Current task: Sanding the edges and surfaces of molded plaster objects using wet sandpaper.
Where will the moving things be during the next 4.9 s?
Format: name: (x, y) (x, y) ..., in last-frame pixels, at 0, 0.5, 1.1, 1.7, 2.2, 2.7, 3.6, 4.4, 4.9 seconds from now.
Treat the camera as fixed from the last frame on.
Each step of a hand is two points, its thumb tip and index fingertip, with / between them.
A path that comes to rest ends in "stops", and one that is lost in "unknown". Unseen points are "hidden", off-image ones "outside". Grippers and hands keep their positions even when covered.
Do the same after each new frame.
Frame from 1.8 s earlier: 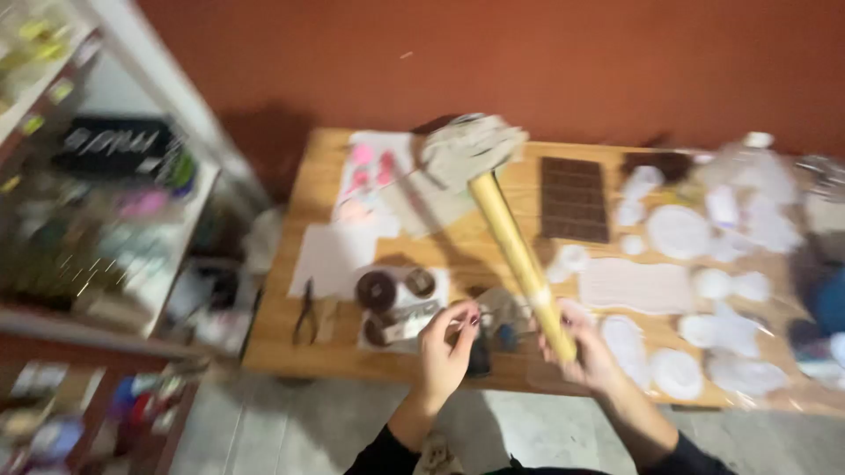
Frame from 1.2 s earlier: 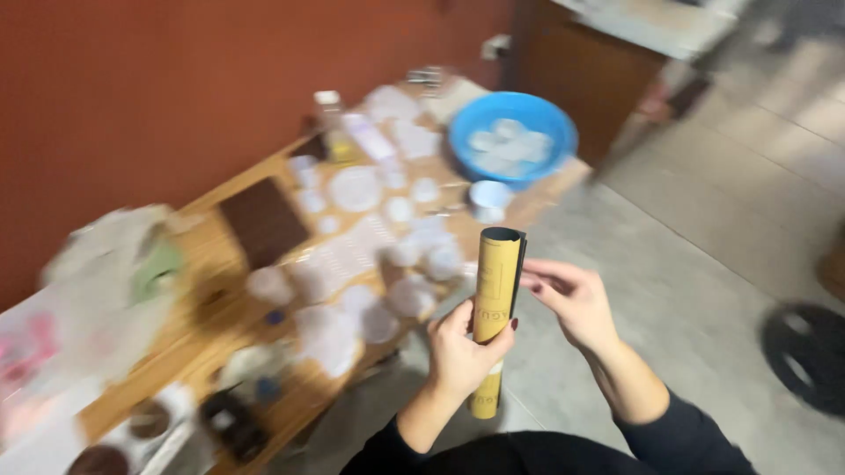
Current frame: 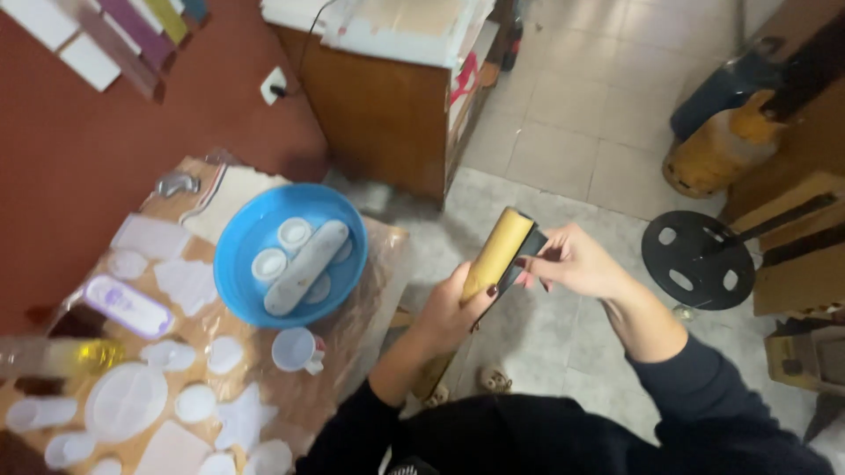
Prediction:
yellow-backed sandpaper roll: (481, 286) (459, 297) (429, 284) (385, 294) (137, 401) outside outside outside (112, 470)
strip of white tape: hidden hidden (451, 318) (418, 329) (243, 397) outside outside outside outside
left hand: (488, 287)/(486, 267) (471, 300)/(471, 285) (425, 260)/(419, 255) (348, 280)/(370, 240) (231, 424)/(189, 410) outside outside outside outside
right hand: (524, 266)/(521, 276) (500, 274)/(487, 284) (470, 328)/(467, 304) (437, 353)/(412, 333) (255, 433)/(240, 385) outside outside outside outside

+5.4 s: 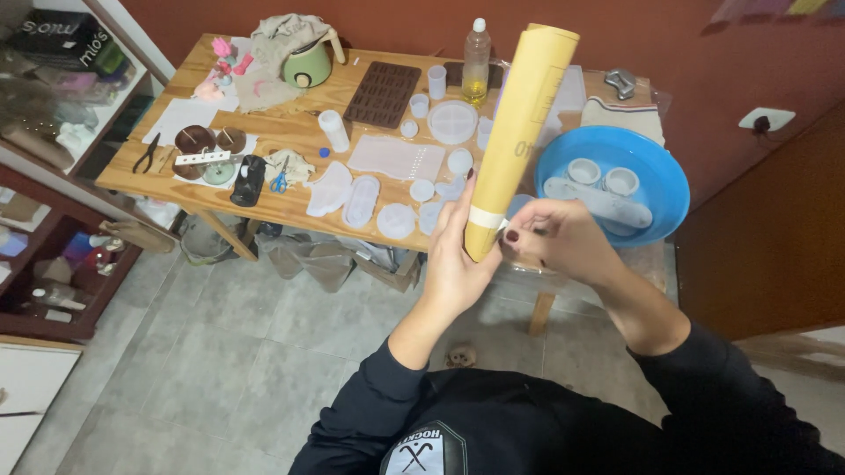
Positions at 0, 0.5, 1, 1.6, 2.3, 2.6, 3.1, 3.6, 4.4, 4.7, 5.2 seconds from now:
yellow-backed sandpaper roll: (515, 148) (498, 181) (515, 184) (730, 189) (707, 120) (710, 83) (653, 127) (645, 130) (700, 114) (696, 123) (674, 132)
strip of white tape: (488, 219) (508, 241) (561, 245) (723, 246) (726, 168) (719, 156) (694, 170) (713, 176) (759, 193) (760, 196) (745, 201)
left hand: (499, 242)/(472, 172) (482, 276)/(493, 231) (530, 273)/(532, 251) (662, 264)/(654, 241) (714, 204)/(718, 197) (720, 186)/(704, 158) (728, 214)/(692, 186) (713, 220)/(681, 186) (734, 236)/(704, 197) (735, 243)/(704, 207) (719, 247)/(692, 210)
right hand: (513, 231)/(510, 233) (535, 247)/(544, 258) (592, 267)/(603, 271) outside/(793, 234) (731, 179)/(727, 184) (723, 165)/(723, 160) (700, 193)/(696, 164) (711, 182)/(716, 172) (750, 200)/(763, 176) (747, 202)/(765, 182) (739, 207)/(752, 192)

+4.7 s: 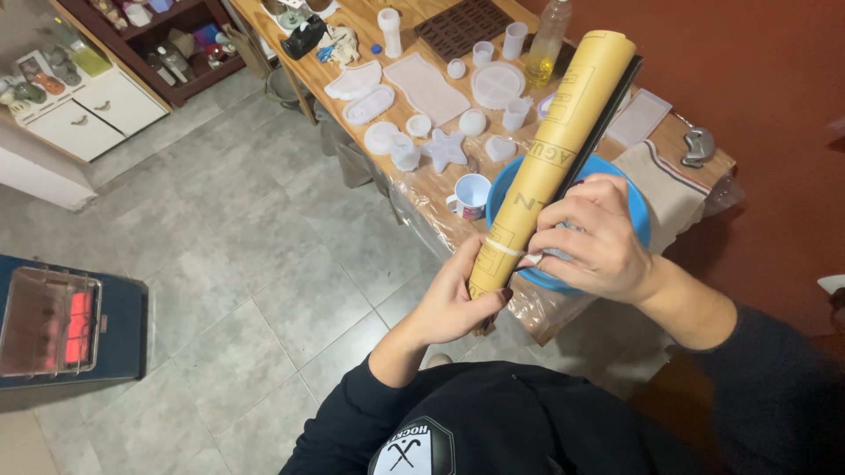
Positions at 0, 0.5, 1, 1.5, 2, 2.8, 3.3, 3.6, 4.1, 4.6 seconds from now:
yellow-backed sandpaper roll: (548, 165) (531, 165) (548, 193) (487, 178) (477, 190) (493, 195) (474, 221) (465, 226) (464, 234) (456, 235)
strip of white tape: (531, 259) (522, 258) hidden hidden hidden hidden hidden hidden hidden (509, 300)
left hand: (504, 296)/(511, 251) (498, 295)/(505, 250) (474, 307)/(516, 276) (492, 261)/(469, 236) (496, 270)/(483, 241) (499, 282)/(491, 247) (494, 244)/(461, 191) (484, 241)/(461, 198) (487, 248)/(466, 206) (478, 241)/(460, 206)
right hand: (524, 260)/(536, 245) (520, 263)/(526, 250) (539, 281)/(531, 274) (530, 273)/(530, 241) (523, 214)/(509, 209) (524, 225)/(496, 209) (482, 276)/(479, 228) (487, 288)/(474, 237) (488, 290)/(473, 251) (505, 271)/(481, 239)

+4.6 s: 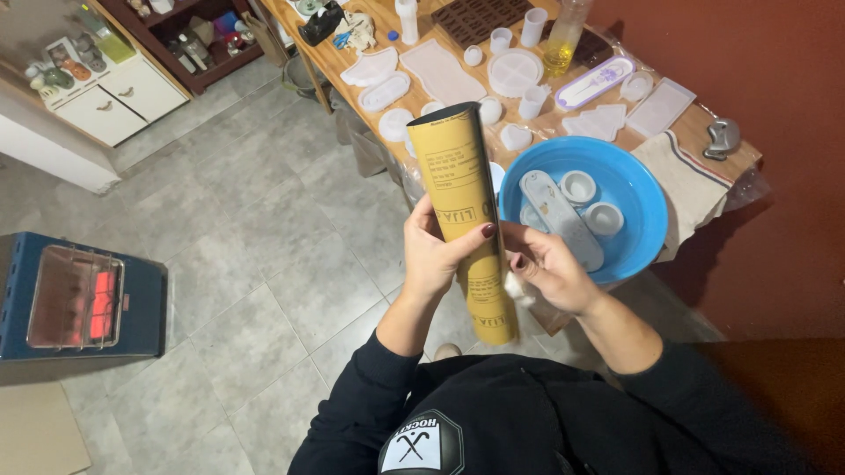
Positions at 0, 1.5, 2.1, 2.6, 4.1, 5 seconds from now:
yellow-backed sandpaper roll: (467, 222) (465, 234) (480, 246) (579, 275) (664, 465) (681, 472)
left hand: (489, 228)/(472, 192) (481, 237)/(471, 209) (465, 239)/(461, 204) (563, 272)/(560, 228) (553, 369)/(572, 322) (640, 427)/(624, 412)
right hand: (517, 260)/(493, 227) (516, 253)/(522, 270) (547, 250)/(540, 247) (630, 301)/(617, 286) (648, 431)/(636, 410) (636, 408)/(618, 421)

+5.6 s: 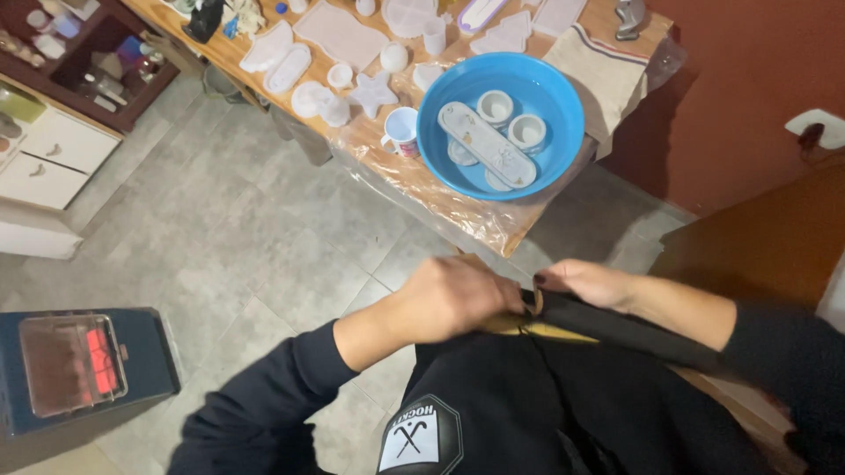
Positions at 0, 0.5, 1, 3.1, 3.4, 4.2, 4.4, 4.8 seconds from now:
yellow-backed sandpaper roll: (607, 330) (552, 326) (724, 412) hidden hidden hidden hidden hidden
small piece of black sandpaper: (508, 317) (390, 222) (496, 213) (428, 204) (437, 198) (587, 141) (590, 118) (620, 134)
left hand: (504, 315)/(512, 307) (364, 174)/(380, 180) (492, 180)/(496, 182) (419, 176)/(421, 175) (418, 179)/(423, 166) (559, 151)/(562, 124) (565, 125)/(560, 99) (521, 123)/(520, 89)
right hand: (546, 282)/(532, 293) (556, 299)/(554, 303) (784, 389)/(768, 370) unknown

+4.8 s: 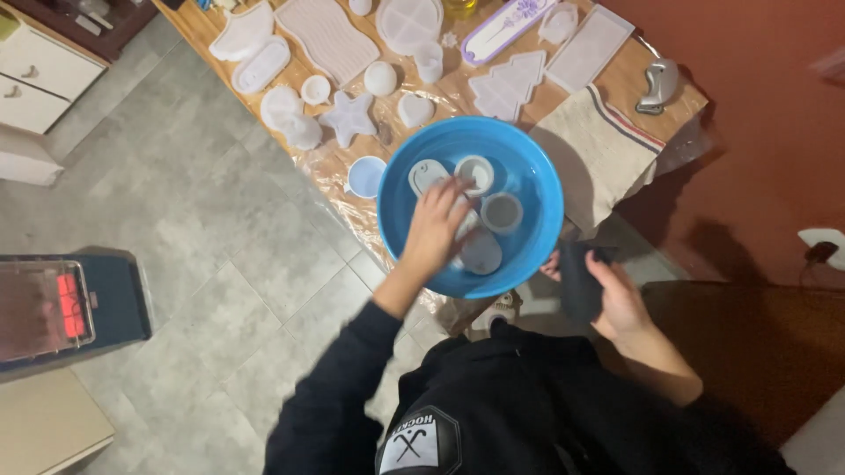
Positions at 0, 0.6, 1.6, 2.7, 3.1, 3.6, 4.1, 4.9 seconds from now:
small piece of black sandpaper: (581, 278) (602, 283) (564, 266) (490, 207) (485, 209) (484, 216) (488, 206) (489, 201)
small round white plaster pot: (474, 174) (468, 169) (462, 182) (463, 225) (464, 226) (463, 226) (460, 219) (452, 211)
left hand: (478, 234)/(481, 201) (490, 176)/(485, 167) (468, 212)/(443, 165) (469, 261)/(455, 203) (468, 260)/(459, 202) (466, 259)/(459, 202) (467, 257)/(455, 198) (464, 250)/(444, 190)
right hand: (586, 252)/(552, 256) (619, 260)/(586, 255) (578, 243)/(543, 240) (489, 197)/(469, 178) (490, 212)/(457, 197) (492, 211)/(454, 200) (496, 205)/(463, 191) (490, 198)/(470, 185)

